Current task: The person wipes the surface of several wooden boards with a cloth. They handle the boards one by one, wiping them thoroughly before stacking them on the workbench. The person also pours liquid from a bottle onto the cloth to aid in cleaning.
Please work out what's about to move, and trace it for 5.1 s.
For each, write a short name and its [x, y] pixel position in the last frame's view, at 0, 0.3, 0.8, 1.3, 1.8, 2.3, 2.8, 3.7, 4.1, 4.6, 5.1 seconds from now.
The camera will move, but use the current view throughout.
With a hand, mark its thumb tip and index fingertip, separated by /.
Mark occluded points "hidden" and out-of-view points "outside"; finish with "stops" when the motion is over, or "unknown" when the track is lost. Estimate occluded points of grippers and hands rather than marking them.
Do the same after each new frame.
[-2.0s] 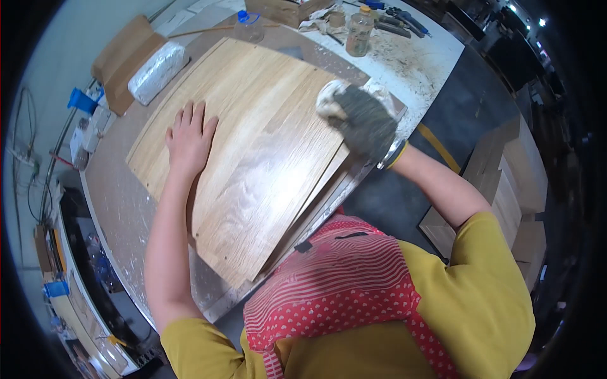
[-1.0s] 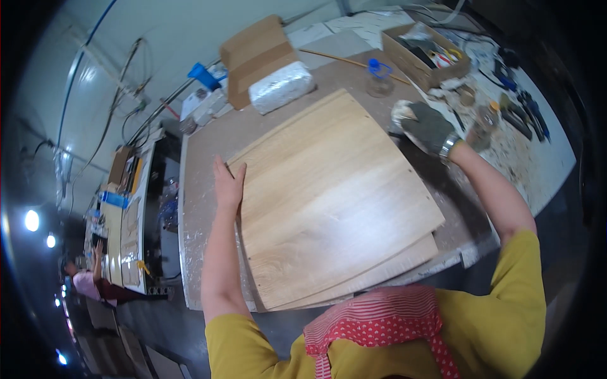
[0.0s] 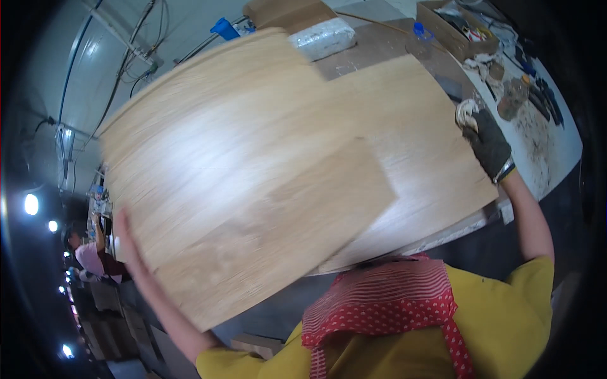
white wiping cloth: [467, 115] [469, 114] [470, 112] [479, 106] [416, 130] [337, 212] [346, 84] [436, 61] [361, 138] [387, 151] [443, 200]
light wooden board: [237, 180] [143, 227] [207, 237] [258, 224] [247, 224] stops
light wooden board: [417, 152] [417, 152] [417, 152] [417, 152] [417, 152] [417, 152] [376, 172] [382, 163] [379, 174] [379, 160] [377, 161]
left hand: [122, 211]/[127, 203] [68, 276]/[69, 268] [125, 242]/[128, 237] [197, 229]/[198, 229] [241, 219]/[231, 207] [270, 161]/[268, 151] [301, 158]/[291, 144] [289, 158]/[282, 146] [290, 153]/[284, 142] [295, 148]/[290, 136] [317, 150]/[315, 127]
right hand: [470, 131]/[469, 119] [470, 127]/[469, 115] [471, 123]/[470, 112] [476, 119]/[474, 102] [388, 157]/[386, 152] [331, 202]/[330, 192] [319, 105]/[315, 101] [404, 54]/[402, 47] [347, 169]/[340, 162] [345, 195]/[344, 186] [407, 216]/[407, 202]

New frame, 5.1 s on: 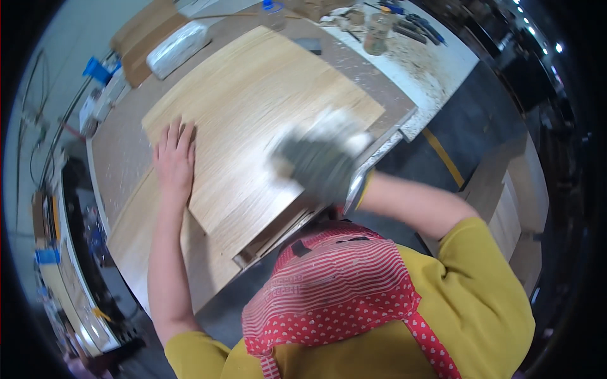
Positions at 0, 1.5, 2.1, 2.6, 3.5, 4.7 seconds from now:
white wiping cloth: [327, 135] [417, 97] [414, 75] [411, 55] [344, 82] [195, 77]
light wooden board: [251, 133] [189, 79] [369, 79] [278, 120] [264, 139] [264, 139]
left hand: [188, 143]/[180, 122] outside/[115, 7] [371, 157]/[386, 70] [330, 170]/[332, 136] [238, 114]/[224, 94] [271, 174]/[258, 144]
right hand: [296, 167]/[291, 154] [418, 95]/[417, 85] [368, 57]/[359, 42] [408, 56]/[404, 39] [333, 121]/[331, 109] [172, 111]/[171, 110]

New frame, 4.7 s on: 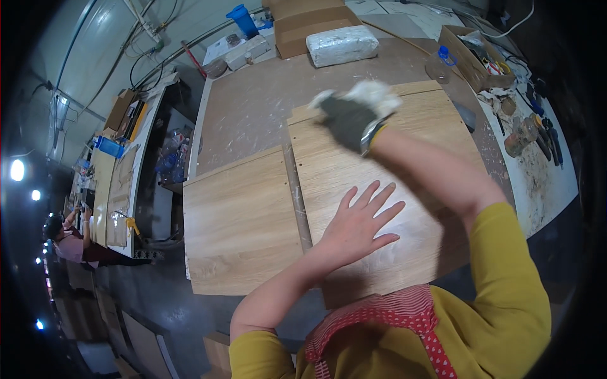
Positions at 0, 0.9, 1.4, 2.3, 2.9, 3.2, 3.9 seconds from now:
white wiping cloth: [362, 98] [380, 198] [445, 245] [363, 268] [446, 251] [405, 264] [363, 267]
left hand: [395, 238]/[398, 205] [339, 136]/[327, 112] [337, 132]/[325, 107] [333, 133]/[323, 110] [321, 134]/[313, 112] [323, 133]/[314, 111] [317, 124]/[293, 112]
right hand: [326, 118]/[323, 115] [362, 220]/[354, 212] [411, 270]/[407, 262] [342, 313]/[338, 298] [408, 281]/[405, 269] [375, 297]/[371, 283] [348, 317]/[340, 306]

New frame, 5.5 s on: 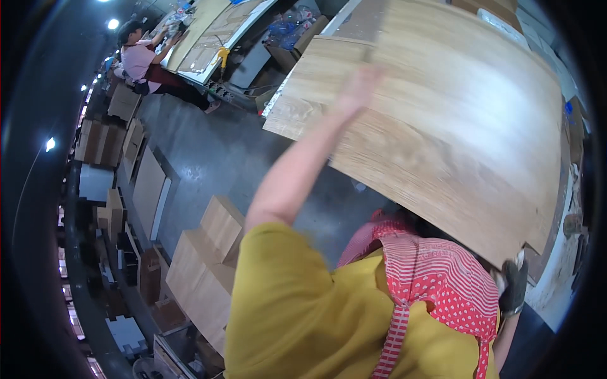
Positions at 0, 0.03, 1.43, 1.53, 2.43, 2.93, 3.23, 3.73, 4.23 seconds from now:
white wiping cloth: [507, 270] [505, 268] [425, 213] [415, 210] [462, 162] [488, 177] [482, 174] [544, 224] [544, 227]
light wooden board: [455, 128] [450, 123] [357, 118] [355, 118] [351, 102] stops
left hand: [382, 72]/[383, 73] [359, 66]/[361, 66] [291, 86]/[281, 85] [289, 84]/[279, 86] [488, 123]/[492, 102] [489, 124]/[495, 104] [487, 123]/[493, 105] [419, 182]/[436, 175] [420, 178]/[433, 175]
right hand: [505, 271]/[508, 261] [501, 264]/[503, 256] [418, 220]/[418, 215] [410, 218]/[411, 212] [437, 183]/[438, 167] [444, 191]/[448, 179] [459, 190]/[462, 178] [533, 213]/[539, 206] [532, 214]/[540, 207]

